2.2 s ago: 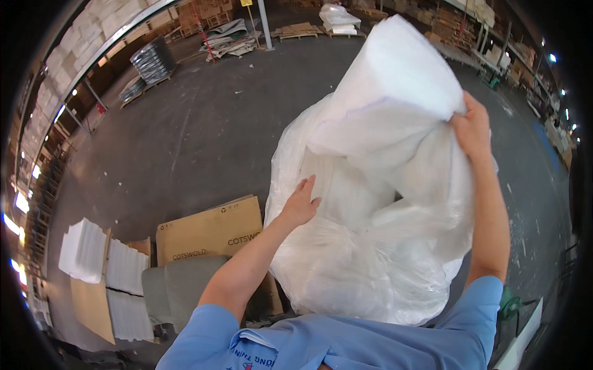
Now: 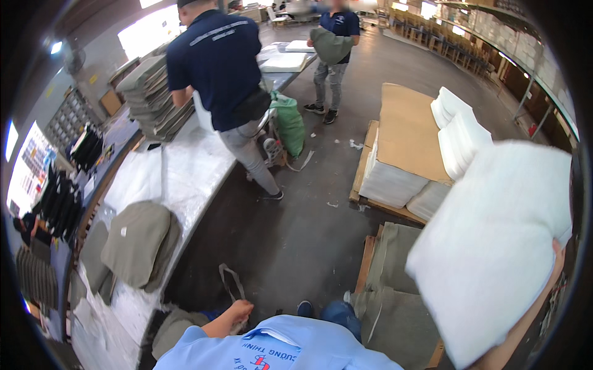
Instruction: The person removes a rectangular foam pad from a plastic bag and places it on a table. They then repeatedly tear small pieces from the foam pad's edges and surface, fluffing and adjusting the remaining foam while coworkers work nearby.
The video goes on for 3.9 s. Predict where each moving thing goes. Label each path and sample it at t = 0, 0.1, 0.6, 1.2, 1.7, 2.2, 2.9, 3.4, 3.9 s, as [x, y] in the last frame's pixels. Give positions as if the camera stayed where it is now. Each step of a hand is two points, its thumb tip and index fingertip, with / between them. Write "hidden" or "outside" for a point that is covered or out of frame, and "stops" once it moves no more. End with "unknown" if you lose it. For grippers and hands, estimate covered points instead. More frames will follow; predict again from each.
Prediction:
stack of white batting sheets: [491, 245] [494, 198] [454, 67] [410, 40] [395, 19] [380, 28] [380, 60] [363, 44] [336, 23]
left hand: [258, 306]/[257, 308] [270, 269]/[270, 270] [299, 180]/[298, 183] [318, 105]/[316, 108] [320, 92]/[319, 96] [336, 81]/[335, 84] [349, 70]/[349, 74] [334, 59]/[334, 62] [316, 53]/[316, 55]
right hand: [563, 239]/[568, 230] [558, 219]/[562, 211] [499, 81]/[504, 81] [447, 46]/[451, 46] [416, 25]/[419, 23] [398, 32]/[399, 30] [390, 64]/[389, 63] [373, 47]/[374, 47] [344, 21]/[342, 19]

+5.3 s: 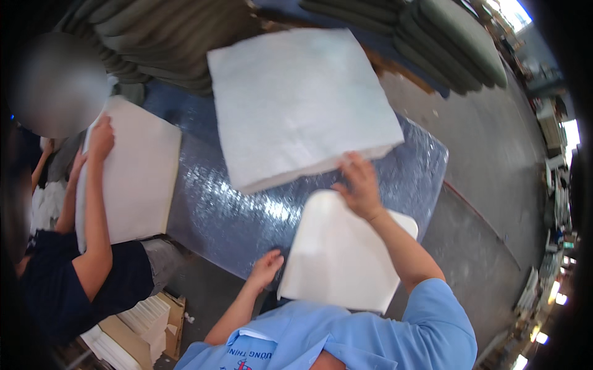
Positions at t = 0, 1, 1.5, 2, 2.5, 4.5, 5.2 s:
thin white batting sheet: hidden hidden hidden hidden hidden [303, 95] [356, 62]
cream rounded foam pads: [345, 252] [354, 273] [342, 277] [344, 267] stops
left hand: [283, 258]/[280, 252] [307, 264]/[288, 249] [271, 237]/[270, 233] [242, 171]/[239, 172] [240, 169]/[237, 168] [273, 147]/[261, 139] [301, 158]/[296, 136]
right hand: [338, 184]/[339, 160] [391, 285]/[396, 279] [371, 279]/[389, 263] [344, 266]/[356, 248] [342, 266]/[354, 249] [278, 123]/[280, 124] [429, 69]/[423, 67]

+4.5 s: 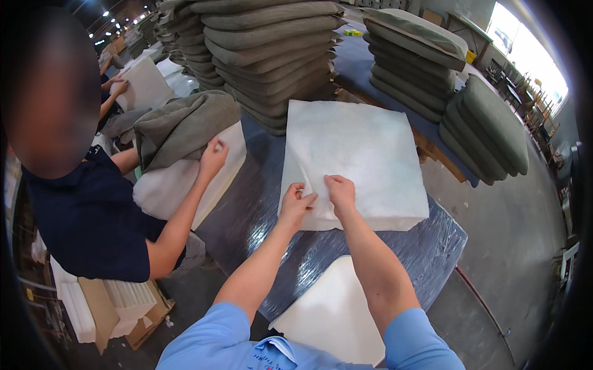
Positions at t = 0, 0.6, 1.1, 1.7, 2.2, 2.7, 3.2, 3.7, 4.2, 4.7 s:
thin white batting sheet: [352, 157] [397, 139] [507, 178] [485, 368] outside outside [366, 346] [366, 288] [356, 296] [355, 297]
left hand: [318, 193]/[309, 184] [336, 210]/[337, 190] [365, 265]/[367, 248] [412, 334]/[416, 305] outside outside [320, 329]/[330, 324] [353, 244]/[351, 241] [316, 284]/[307, 280] [292, 303]/[289, 298]
right hand: [326, 175]/[327, 177] [455, 151]/[451, 149] [572, 175]/[568, 168] unknown

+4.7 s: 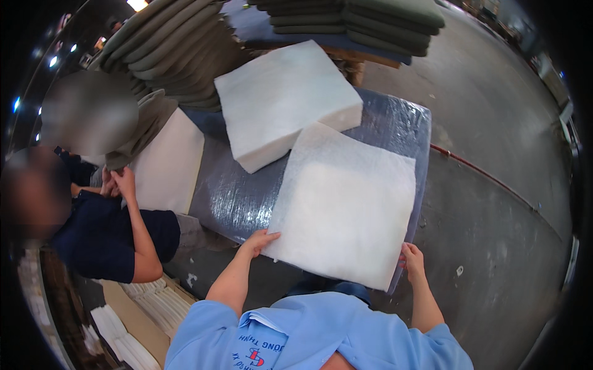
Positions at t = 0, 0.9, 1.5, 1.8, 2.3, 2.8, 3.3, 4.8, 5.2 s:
thin white batting sheet: [343, 205] [353, 215] [346, 215] stops
left hand: [284, 232]/[283, 232] [282, 235]/[285, 235] [276, 238]/[278, 239] [276, 243]/[277, 245] [275, 244]/[277, 247] [273, 232]/[273, 225] [301, 160]/[297, 168] [293, 177]/[294, 191] [291, 176]/[289, 182]
right hand: [403, 243]/[401, 245] [410, 257]/[411, 259] [392, 265]/[398, 267] [394, 269]/[399, 272] [392, 271]/[394, 276] [411, 260]/[407, 262] [418, 191]/[414, 203] [424, 208]/[414, 217] [417, 206]/[416, 216]

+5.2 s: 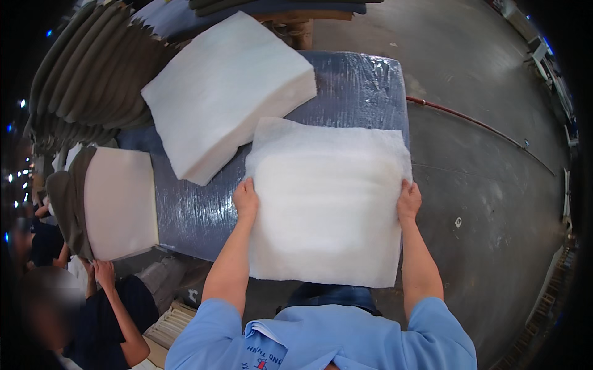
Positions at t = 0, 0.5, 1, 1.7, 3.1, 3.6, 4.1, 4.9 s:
thin white batting sheet: [326, 203] [327, 203] [332, 201] [331, 195] [328, 227] [332, 223] [325, 213] [324, 214]
cream rounded foam pads: [326, 203] [326, 202] [332, 203] [332, 203] [328, 235] [333, 231] hidden hidden
left hand: [250, 175]/[251, 181] [246, 176]/[247, 181] [338, 196]/[339, 171] [389, 183]/[392, 160] [355, 274]/[341, 258] [321, 232]/[301, 219] [287, 142]/[273, 140] [291, 142]/[285, 142]
right hand: [406, 178]/[406, 188] [406, 175]/[402, 187] [402, 138]/[398, 150] [394, 144]/[389, 145] [384, 271]/[384, 268] [393, 169]/[390, 172] [297, 135]/[285, 129] [297, 143]/[295, 137]

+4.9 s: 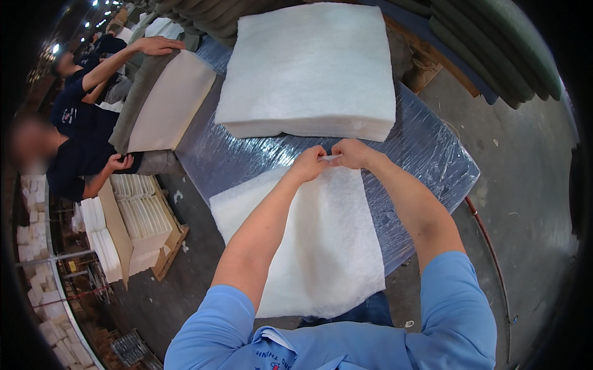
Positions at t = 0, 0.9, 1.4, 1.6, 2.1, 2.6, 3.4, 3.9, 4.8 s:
left hand: [329, 161]/[325, 156] [327, 161]/[325, 159] [328, 154]/[326, 157] [332, 157]/[331, 159] [325, 151]/[324, 152] [336, 191]/[329, 170] [336, 190]/[329, 169] [343, 200]/[334, 176] [339, 200]/[332, 179]
right hand: [330, 168]/[336, 160] [329, 167]/[338, 163] [330, 163]/[333, 162] [337, 164]/[337, 164] [337, 166]/[338, 158] [335, 177]/[336, 169] [346, 176]/[349, 159] [342, 181]/[349, 176] [336, 181]/[348, 182]

